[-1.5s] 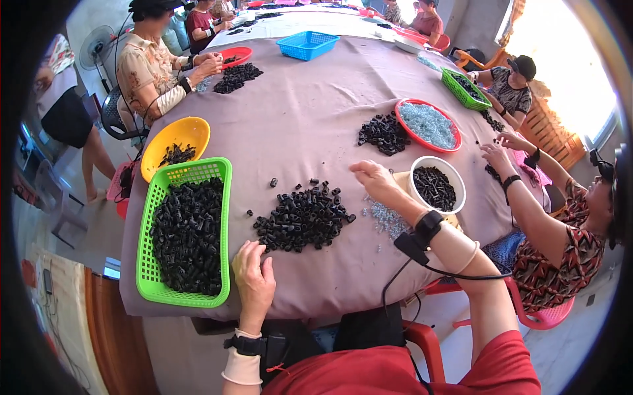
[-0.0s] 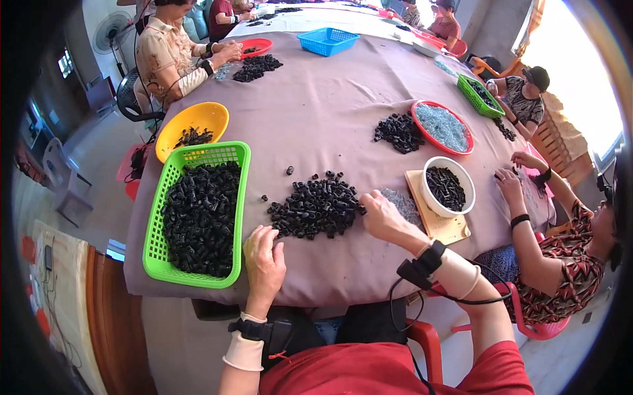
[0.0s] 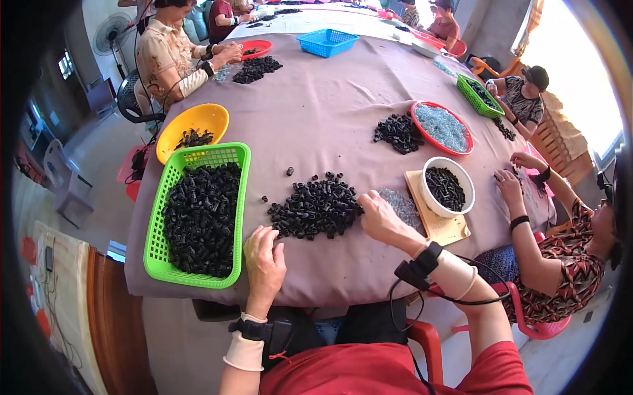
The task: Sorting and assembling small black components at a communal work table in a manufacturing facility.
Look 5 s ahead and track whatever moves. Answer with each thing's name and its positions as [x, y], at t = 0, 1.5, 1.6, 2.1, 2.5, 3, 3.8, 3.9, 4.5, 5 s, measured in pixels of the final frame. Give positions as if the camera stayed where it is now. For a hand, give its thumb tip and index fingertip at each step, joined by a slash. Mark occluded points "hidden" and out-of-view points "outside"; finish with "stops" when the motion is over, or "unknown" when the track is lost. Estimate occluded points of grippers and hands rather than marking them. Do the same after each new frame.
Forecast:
left hand: [281, 246]/[276, 233] [296, 246]/[295, 240] [308, 246]/[306, 241] [332, 241]/[331, 234] [332, 243]/[332, 238] [340, 231]/[334, 225] [321, 249]/[322, 237] [320, 249]/[322, 240] [323, 250]/[324, 246] [324, 249]/[325, 248]
right hand: [367, 214]/[362, 204] [385, 247]/[385, 243] [386, 248]/[386, 244] [349, 239]/[349, 237] [350, 241]/[348, 237] [350, 241]/[349, 237] [342, 250]/[342, 247] [338, 255]/[338, 252] [332, 258]/[335, 255] [332, 261]/[336, 256]

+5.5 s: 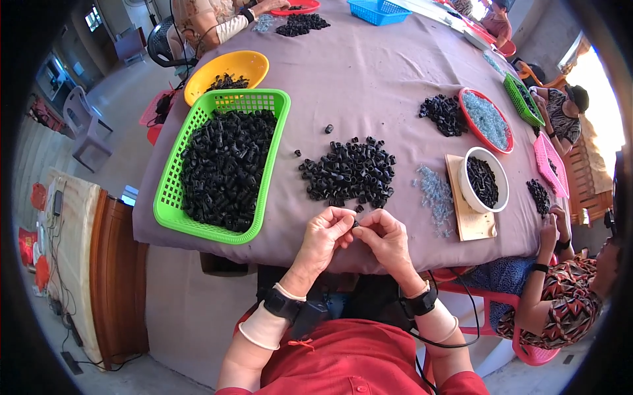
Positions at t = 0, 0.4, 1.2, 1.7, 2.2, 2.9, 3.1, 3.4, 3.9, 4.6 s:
small black plastic piece: [359, 208] [359, 208] [368, 215] [356, 223] hidden hidden hidden hidden hidden hidden
left hand: [351, 216]/[353, 215] [353, 219]/[355, 217] [346, 215]/[346, 209] [347, 217]/[349, 210] [351, 219]/[352, 214] [346, 218]/[345, 209] [348, 220]/[346, 209] [349, 218]/[346, 207] [250, 142]/[240, 138] [338, 209]/[334, 203]
right hand: [356, 229]/[362, 227] [354, 230]/[363, 227] [366, 220]/[364, 213] [356, 226]/[359, 223] [354, 226]/[356, 221] [345, 228]/[342, 218] [346, 228]/[343, 221] [350, 226]/[346, 215] [380, 223]/[377, 222] [405, 227]/[405, 224]

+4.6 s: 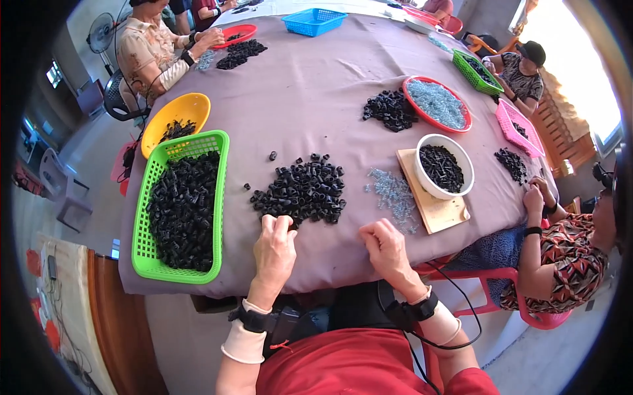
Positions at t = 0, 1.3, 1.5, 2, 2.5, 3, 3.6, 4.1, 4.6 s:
left hand: [297, 231]/[292, 226] [305, 239]/[300, 229] [306, 237]/[303, 228] [303, 207]/[298, 196] [295, 221]/[294, 220] [304, 241]/[295, 234] [307, 248]/[303, 237] stops
right hand: [367, 234]/[367, 231] [360, 232]/[364, 229] [344, 236]/[346, 235] [331, 238]/[331, 234] [332, 238]/[333, 234] [327, 243]/[326, 238] [315, 248]/[312, 244] [315, 246]/[314, 243] [309, 253]/[301, 243]

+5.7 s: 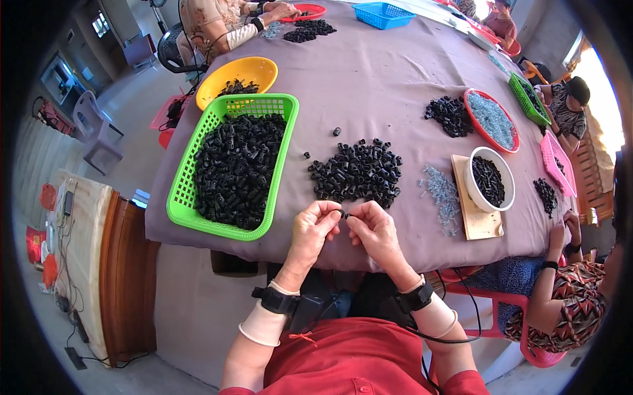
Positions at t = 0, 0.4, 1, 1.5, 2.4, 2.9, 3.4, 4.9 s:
left hand: [338, 212]/[339, 207] [339, 210]/[341, 205] [341, 214]/[345, 208] [347, 218]/[347, 212] [348, 225]/[347, 215] [314, 199]/[313, 193] [331, 187]/[325, 177] [358, 221]/[359, 213]
right hand: [349, 219]/[350, 216] [346, 219]/[349, 218] [342, 223]/[344, 213] [347, 228]/[343, 213] [345, 229]/[342, 226] [413, 205]/[413, 201] [414, 204]/[416, 201] [377, 218]/[378, 211]

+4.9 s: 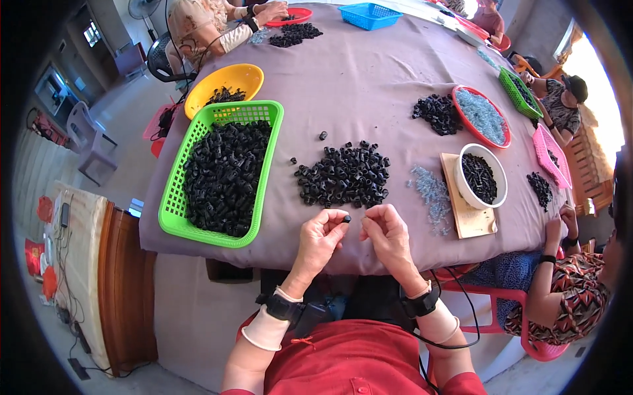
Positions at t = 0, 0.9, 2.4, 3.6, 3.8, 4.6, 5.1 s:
left hand: [347, 224]/[347, 216] [341, 218]/[342, 219] [330, 213]/[333, 208] [335, 215]/[337, 210] [335, 214]/[338, 209] [337, 218]/[337, 211] [341, 220]/[341, 211]
right hand: [365, 221]/[366, 214] [346, 231]/[353, 227] [350, 218]/[351, 212] [343, 224]/[346, 220] [344, 226]/[348, 220] [336, 231]/[333, 218] [336, 229]/[333, 220]

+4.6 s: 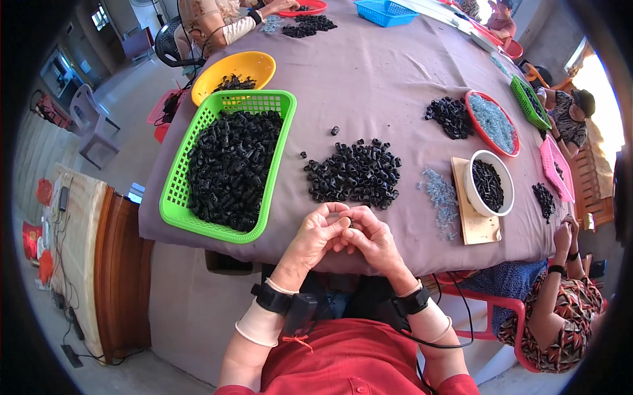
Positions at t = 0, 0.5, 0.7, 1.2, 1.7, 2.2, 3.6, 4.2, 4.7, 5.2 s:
left hand: [346, 217]/[345, 209] [350, 218]/[349, 210] [345, 213]/[344, 206] [343, 212]/[345, 205] [347, 221]/[344, 209] [345, 222]/[346, 211] [348, 222]/[344, 210] [346, 219]/[344, 209] [342, 221]/[341, 209] [232, 163]/[225, 159]
right hand: [344, 230]/[341, 216] [345, 228]/[341, 218] [344, 225]/[339, 213] [343, 220]/[338, 207] [345, 228]/[343, 219] [346, 230]/[346, 219] [347, 233]/[344, 220] [345, 228]/[344, 217] [341, 235]/[342, 220] [392, 231]/[391, 227]

